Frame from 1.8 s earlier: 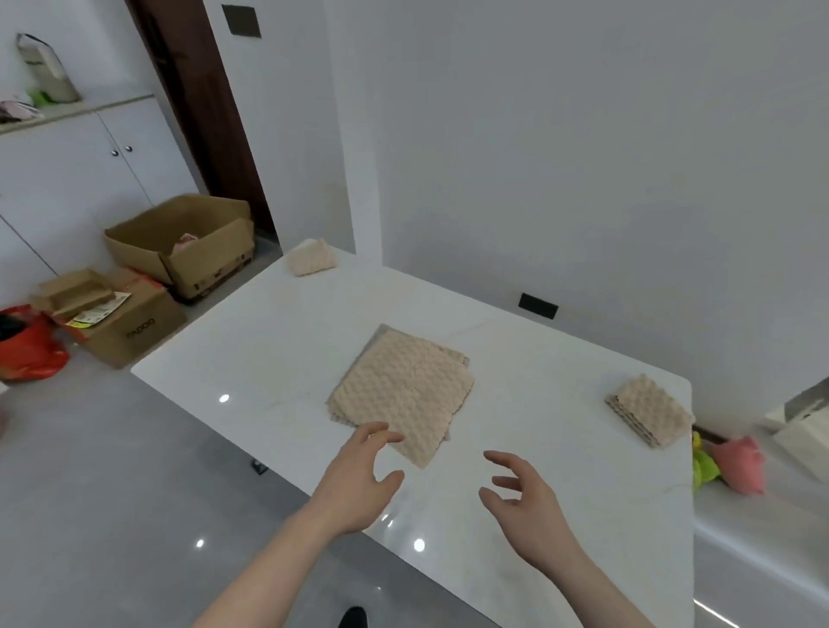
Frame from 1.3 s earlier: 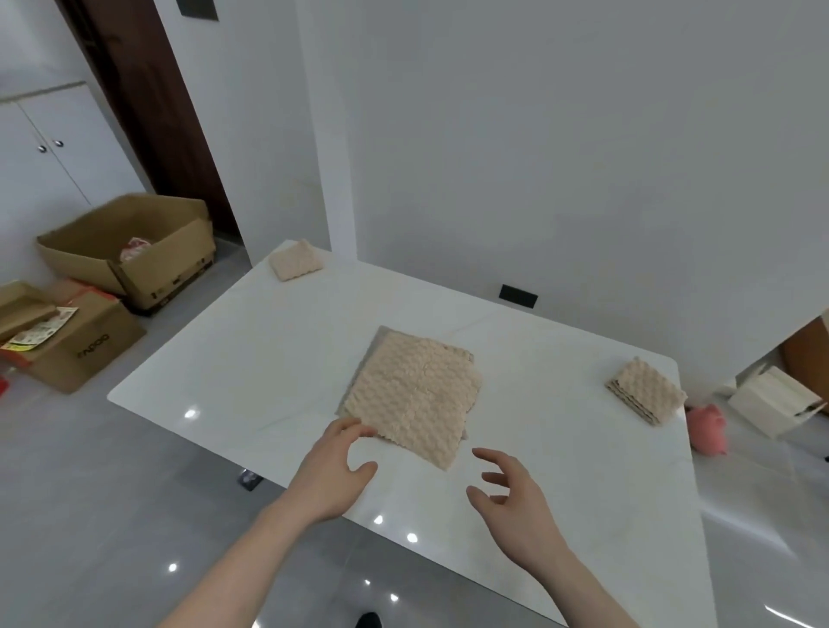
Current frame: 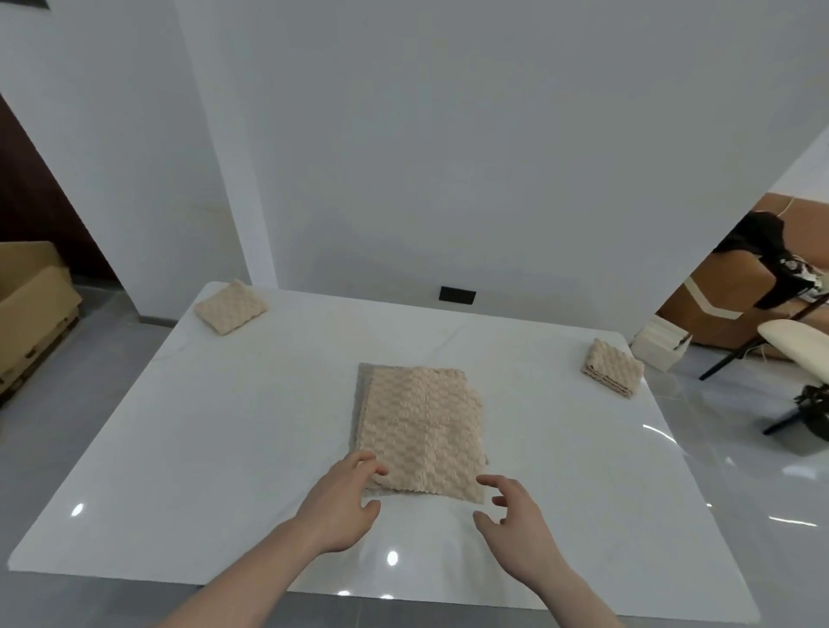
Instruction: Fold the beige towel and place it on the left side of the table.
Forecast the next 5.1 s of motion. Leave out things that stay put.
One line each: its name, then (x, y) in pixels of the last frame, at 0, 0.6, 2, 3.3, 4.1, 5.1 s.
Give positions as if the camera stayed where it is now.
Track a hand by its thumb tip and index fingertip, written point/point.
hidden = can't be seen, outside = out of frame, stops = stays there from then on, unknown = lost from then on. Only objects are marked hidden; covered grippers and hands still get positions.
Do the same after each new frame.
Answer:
beige textured towel: (422, 431) (420, 435) (420, 433) (430, 532) (421, 484) (416, 516)
left hand: (379, 497)/(389, 469) (376, 490)/(380, 469) (362, 483)/(372, 483) (345, 512)/(324, 535) (366, 459)/(365, 458) (348, 555)/(351, 563)
right hand: (478, 514)/(475, 479) (443, 503)/(447, 481) (479, 488)/(472, 492) (518, 523)/(513, 526) (491, 467)/(482, 466) (482, 583)/(474, 582)

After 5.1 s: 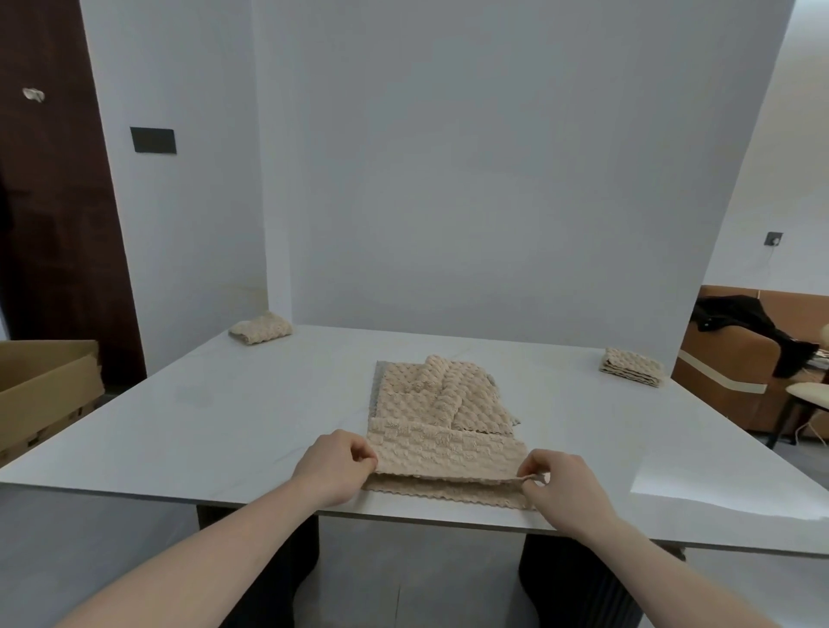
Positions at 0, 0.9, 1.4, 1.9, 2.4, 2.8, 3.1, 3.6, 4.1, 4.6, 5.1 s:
beige textured towel: (447, 460) (451, 462) (451, 463) (447, 464) (445, 466) (444, 465) (444, 466) (439, 458) (408, 460) (409, 458) (404, 454)
left hand: (372, 460)/(376, 469) (464, 476)/(461, 445) (461, 482)/(453, 445) (463, 484)/(449, 443) (401, 441)/(397, 430) (378, 445)/(369, 438) (371, 446)/(362, 457) (371, 444)/(358, 458) (367, 437)/(362, 453) (374, 433)/(365, 442) (376, 442)/(368, 450)
right hand: (532, 487)/(522, 485) (495, 467)/(502, 436) (494, 471)/(503, 439) (495, 473)/(505, 442) (497, 472)/(503, 441) (510, 453)/(532, 437) (509, 453)/(518, 455) (486, 416)/(496, 415) (410, 414)/(417, 404) (453, 442)/(450, 432) (435, 447)/(446, 447)

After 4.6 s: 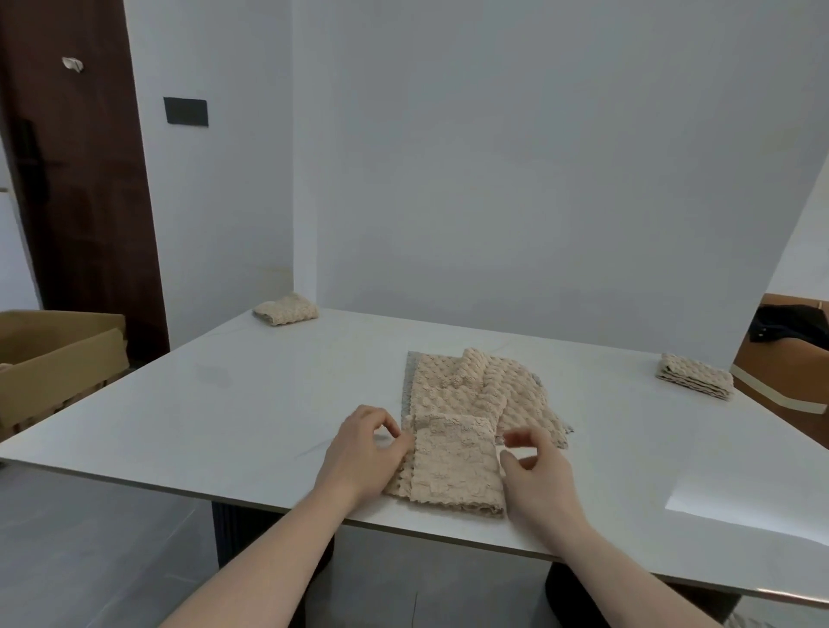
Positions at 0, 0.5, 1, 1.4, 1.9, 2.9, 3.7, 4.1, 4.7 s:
beige textured towel: (452, 465) (446, 460) (445, 461) (444, 463) (445, 478) (361, 362) (186, 316) (170, 299) (159, 305)
left hand: (412, 432)/(401, 442) (414, 443)/(404, 452) (419, 441)/(402, 439) (413, 442)/(402, 450) (407, 458)/(398, 450) (313, 336)/(305, 321) (129, 284)/(133, 266) (114, 275)/(98, 259) (120, 271)/(128, 267)
right hand: (505, 450)/(502, 438) (483, 454)/(495, 455) (480, 447)/(491, 459) (474, 460)/(490, 480) (479, 469)/(483, 467) (398, 318)/(399, 322) (210, 287)/(215, 288) (189, 271)/(194, 277) (169, 286)/(177, 292)

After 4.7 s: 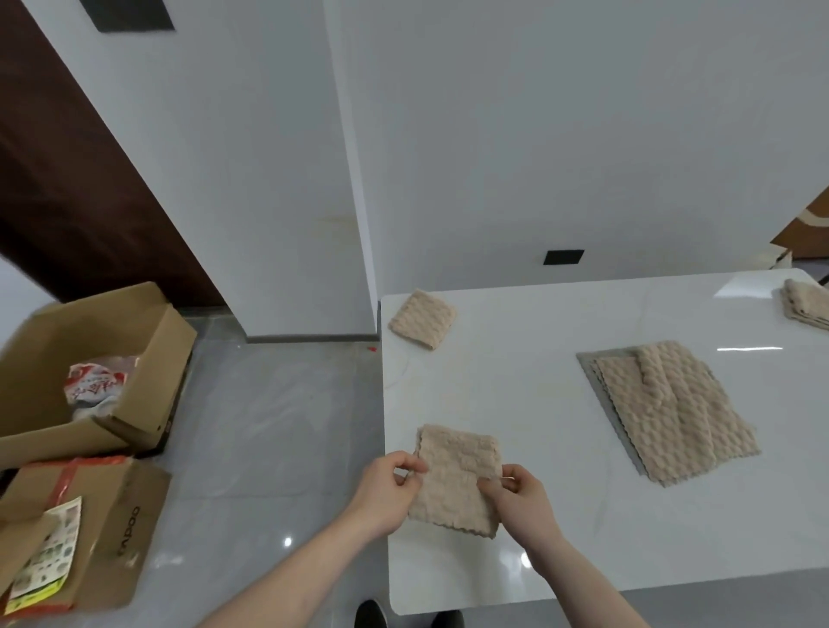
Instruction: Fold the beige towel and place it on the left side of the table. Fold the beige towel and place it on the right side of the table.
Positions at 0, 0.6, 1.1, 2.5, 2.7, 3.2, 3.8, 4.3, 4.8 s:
beige textured towel: (456, 479) (424, 416) (408, 389) (417, 400) stops
left hand: (418, 473)/(427, 471) (401, 431)/(404, 420) (395, 416)/(402, 407) (466, 507)/(467, 479) (473, 497)/(475, 472) (609, 517)/(601, 489) (726, 558)/(716, 531) (800, 527)/(784, 503) (725, 466)/(709, 447)
right hand: (485, 484)/(486, 480) (446, 404)/(443, 399) (426, 371)/(426, 362) (537, 494)/(530, 462) (565, 508)/(556, 477) (701, 520)/(687, 491) outside/(821, 514) outside (798, 455)/(785, 436)

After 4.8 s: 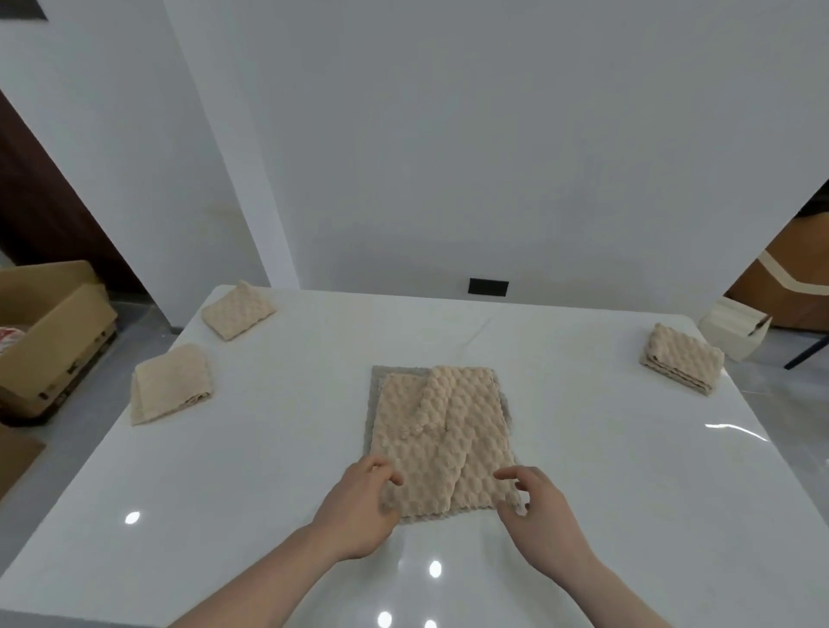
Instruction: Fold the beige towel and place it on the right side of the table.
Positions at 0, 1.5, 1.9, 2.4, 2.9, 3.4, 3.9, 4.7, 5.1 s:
beige textured towel: (442, 440) (440, 441) (447, 437) (464, 504) (473, 588) (473, 539) (467, 541) (466, 562) (475, 560)
left hand: (398, 501)/(404, 477) (379, 513)/(388, 503) (379, 476)/(390, 470) (351, 542)/(353, 540) (376, 571)/(364, 581) (391, 497)/(399, 504) (390, 535)/(394, 517) outside/(400, 621) outside/(451, 597)
right hand: (498, 505)/(490, 479) (503, 511)/(496, 496) (529, 479)/(520, 480) (658, 567)/(646, 562) (611, 590)/(613, 596) (575, 514)/(569, 519) (582, 550)/(562, 553) outside (536, 624)/(525, 606)

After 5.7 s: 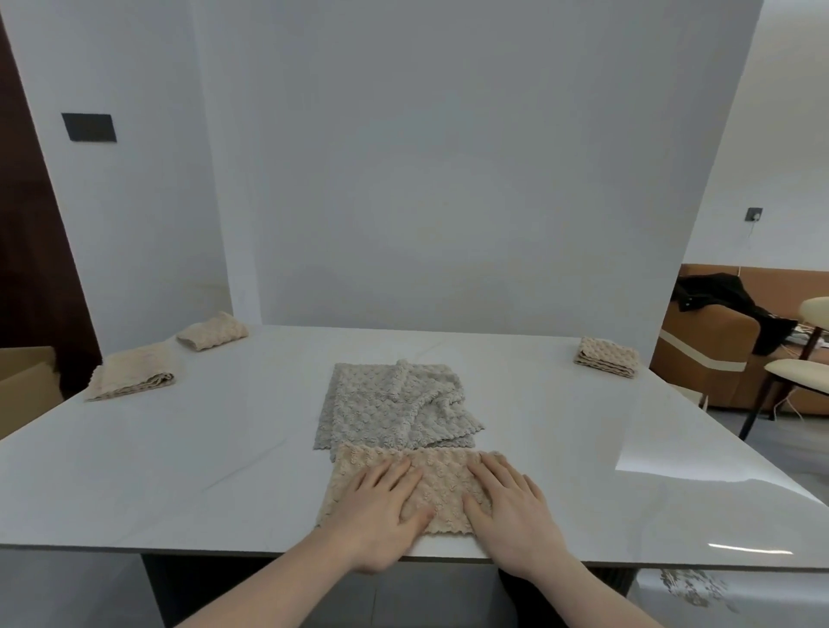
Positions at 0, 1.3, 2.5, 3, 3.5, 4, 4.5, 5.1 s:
beige textured towel: (434, 488) (425, 491) (366, 488) (373, 485) (373, 484) (374, 482) (375, 480) (409, 414)
left hand: (437, 504)/(420, 459) (349, 471)/(331, 440) (323, 458)/(335, 449) (347, 463)/(335, 458) (333, 462)/(330, 474) (346, 463)/(339, 465) (343, 476)/(335, 474) (366, 428)/(338, 436)
right hand: (468, 490)/(472, 451) (488, 480)/(502, 480) (371, 437)/(367, 431) (404, 465)/(417, 465) (398, 479)/(419, 488) (400, 482)/(417, 488) (407, 484)/(418, 482) (458, 403)/(460, 403)

